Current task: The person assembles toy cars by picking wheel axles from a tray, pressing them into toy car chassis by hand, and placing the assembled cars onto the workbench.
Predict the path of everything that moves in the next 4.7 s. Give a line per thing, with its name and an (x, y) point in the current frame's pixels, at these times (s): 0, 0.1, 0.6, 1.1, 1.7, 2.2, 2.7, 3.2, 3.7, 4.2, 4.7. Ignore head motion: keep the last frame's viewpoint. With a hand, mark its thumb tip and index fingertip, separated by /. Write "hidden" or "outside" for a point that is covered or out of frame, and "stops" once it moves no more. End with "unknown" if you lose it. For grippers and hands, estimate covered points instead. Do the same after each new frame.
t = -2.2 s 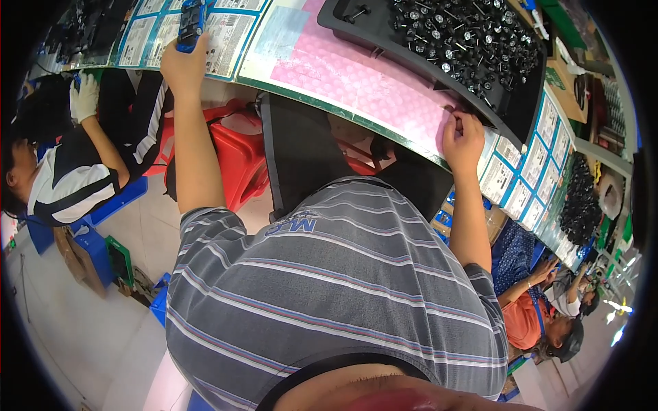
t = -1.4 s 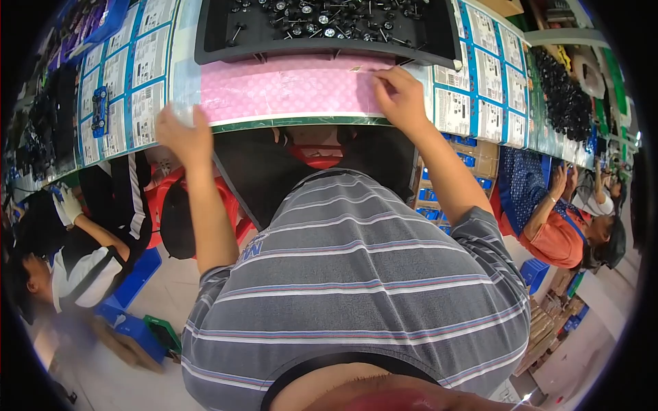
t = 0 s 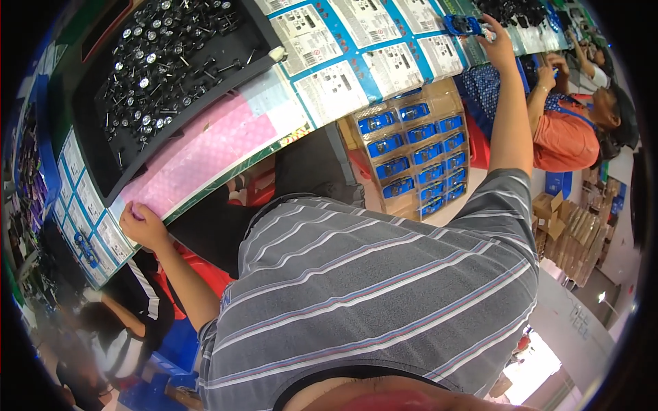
blue toy car: (463, 26) (462, 26) (462, 22) (416, 30) (181, 190) (176, 199) (174, 202) (173, 219) (175, 220) (172, 215) (135, 220)
axle with black wheels: hidden hidden hidden hidden hidden (234, 37) (179, 187) (175, 201) (173, 205) (170, 202) (125, 217)
left hand: (139, 204)/(132, 202) (138, 204)/(131, 202) (137, 204)/(130, 203) (196, 170)/(194, 165) (201, 183)/(205, 165) (192, 190)/(199, 171) (214, 186)/(217, 172) (191, 204)/(195, 179) (177, 209)/(186, 174) (172, 210)/(183, 172) (130, 219)/(128, 206)
right hand: (479, 34)/(483, 14) (478, 34)/(476, 11) (470, 32)/(472, 14) (428, 53)/(440, 42) (214, 87)/(212, 57) (235, 44)/(233, 36) (189, 202)/(170, 172) (211, 212)/(190, 180) (215, 218)/(192, 186) (213, 216)/(189, 183) (264, 85)/(266, 81)

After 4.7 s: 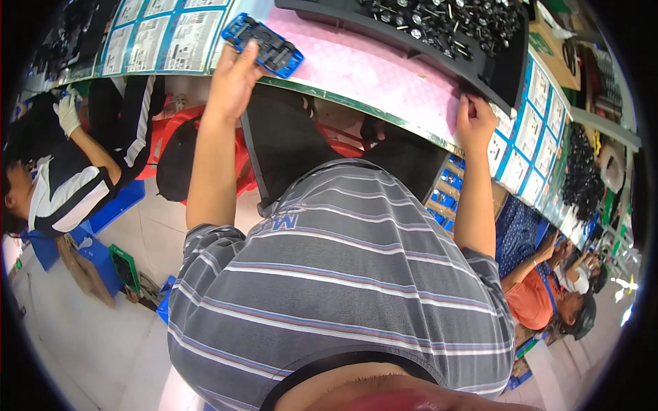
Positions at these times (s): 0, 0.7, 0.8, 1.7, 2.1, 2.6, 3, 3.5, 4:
blue toy car: (262, 46) (120, 47) (123, 46) (138, 28) stops
blue toy car: hidden hidden hidden hidden (553, 184) (553, 184) (553, 184) (558, 172) (555, 173)
axle with black wheels: hidden hidden hidden (490, 49) (522, 140) (521, 136) (519, 135) (558, 179) (556, 192)
left hand: (252, 40)/(258, 29) (119, 33)/(119, 39) (115, 37)/(114, 44) (288, 32)/(279, 21) (268, 31)/(258, 21) (259, 27)/(246, 20) (256, 26)/(243, 19) stops
right hand: (464, 97)/(467, 95) (456, 91)/(459, 89) (454, 89)/(457, 87) (480, 47)/(491, 42) (520, 136)/(531, 135) (519, 132)/(525, 139) (517, 132)/(526, 137) (553, 172)/(565, 177) (553, 179)/(565, 188)

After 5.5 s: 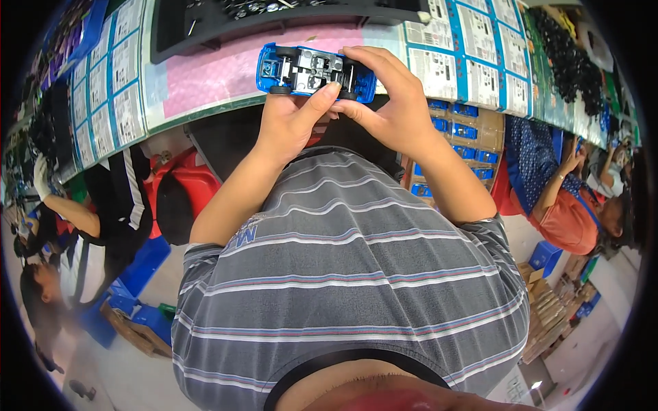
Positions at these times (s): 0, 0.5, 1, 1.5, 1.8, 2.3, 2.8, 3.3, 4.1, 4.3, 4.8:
blue toy car: (315, 73) (211, 88) (106, 117) (89, 120) (85, 122) stops
axle with black wheels: (350, 79) (240, 78) (119, 114) hidden hidden hidden hidden hidden hidden hidden hidden
axle with black wheels: hidden hidden hidden hidden hidden hidden outside outside outside (438, 2) (422, 35)
left hand: (331, 85)/(332, 79) (219, 90)/(227, 77) (103, 120)/(107, 116) (85, 121)/(89, 121) (90, 130)/(85, 145) (175, 77)/(163, 75) (187, 74)/(181, 73) (186, 75)/(181, 74) (183, 77)/(178, 76) stops
right hand: (338, 108)/(349, 51) (305, 73)/(306, 42) (343, 39)/(342, 36) (346, 41)/(346, 39) (346, 43)/(346, 40) outside outside outside outside (425, 9)/(440, 6) (416, 40)/(424, 35)

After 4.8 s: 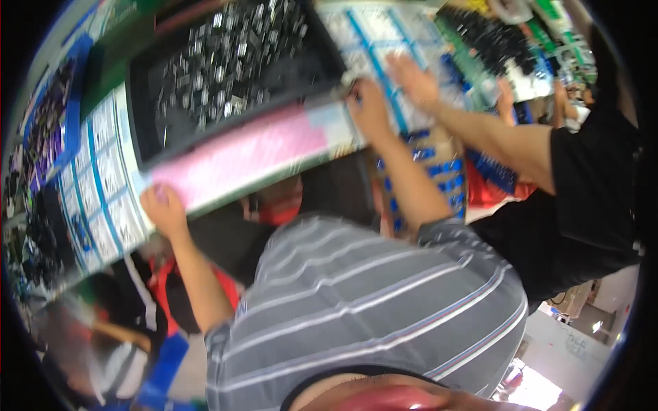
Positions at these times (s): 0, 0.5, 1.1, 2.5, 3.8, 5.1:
blue toy car: (454, 72) (454, 72) (454, 72) (452, 73) (234, 170) (217, 194)
axle with black wheels: (355, 92) (350, 98) (352, 100) (469, 87) (265, 159) hidden
left hand: (166, 184)/(161, 184) (170, 184)/(165, 184) (171, 181)/(166, 181) (162, 187)/(157, 187) (252, 165)/(258, 155) (251, 183)/(250, 174)
right hand: (351, 99)/(356, 92) (348, 104)/(353, 92) (348, 107)/(356, 98) (461, 85)/(474, 78) (289, 74)/(300, 61) (229, 180)/(217, 157)

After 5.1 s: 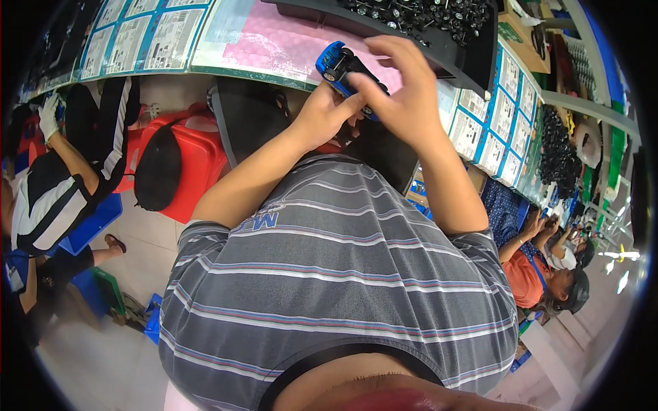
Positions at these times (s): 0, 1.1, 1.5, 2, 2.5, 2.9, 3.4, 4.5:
blue toy car: (350, 78) (123, 30) (109, 25) (113, 8) (113, 8) (113, 8) (113, 8) hidden
axle with black wheels: hidden hidden hidden hidden hidden (466, 47) (467, 115) (499, 146)
left hand: (364, 96)/(362, 87) (122, 33)/(118, 46) (124, 40)/(108, 51) (109, 43)/(87, 63) (199, 26)/(183, 21) (200, 30)/(186, 25) (194, 31)/(182, 26) (222, 44)/(218, 35)
right hand: (362, 77)/(372, 49) (414, 89)/(416, 89) (416, 91)/(417, 90) (406, 90)/(411, 83) (448, 42)/(450, 35) (471, 54)/(475, 42) (472, 121)/(478, 111) (496, 139)/(513, 139)

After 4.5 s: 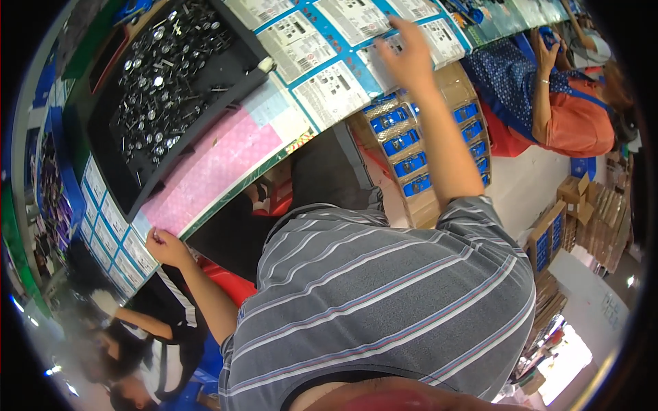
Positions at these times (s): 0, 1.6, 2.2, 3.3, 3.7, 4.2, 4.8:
blue toy car: (468, 10) (247, 167) (201, 202) (193, 221) (147, 255) (130, 250) (117, 258)
axle with black wheels: (392, 43) (274, 162) (230, 183) (226, 199) (173, 233) hidden hidden
axle with black wheels: hidden hidden (221, 78) (192, 201) (146, 233) hidden hidden
left hand: (160, 231)/(154, 227) (259, 177)/(253, 156) (213, 197)/(211, 181) (209, 209)/(212, 195) (152, 237)/(152, 226) (127, 247)/(129, 246) (130, 251)/(128, 260)
right hand: (380, 42)/(393, 19) (282, 180)/(271, 145) (226, 82)/(222, 75) (227, 135)/(228, 127) (259, 115)/(255, 112) (256, 115)/(255, 112) (264, 115)/(262, 113)

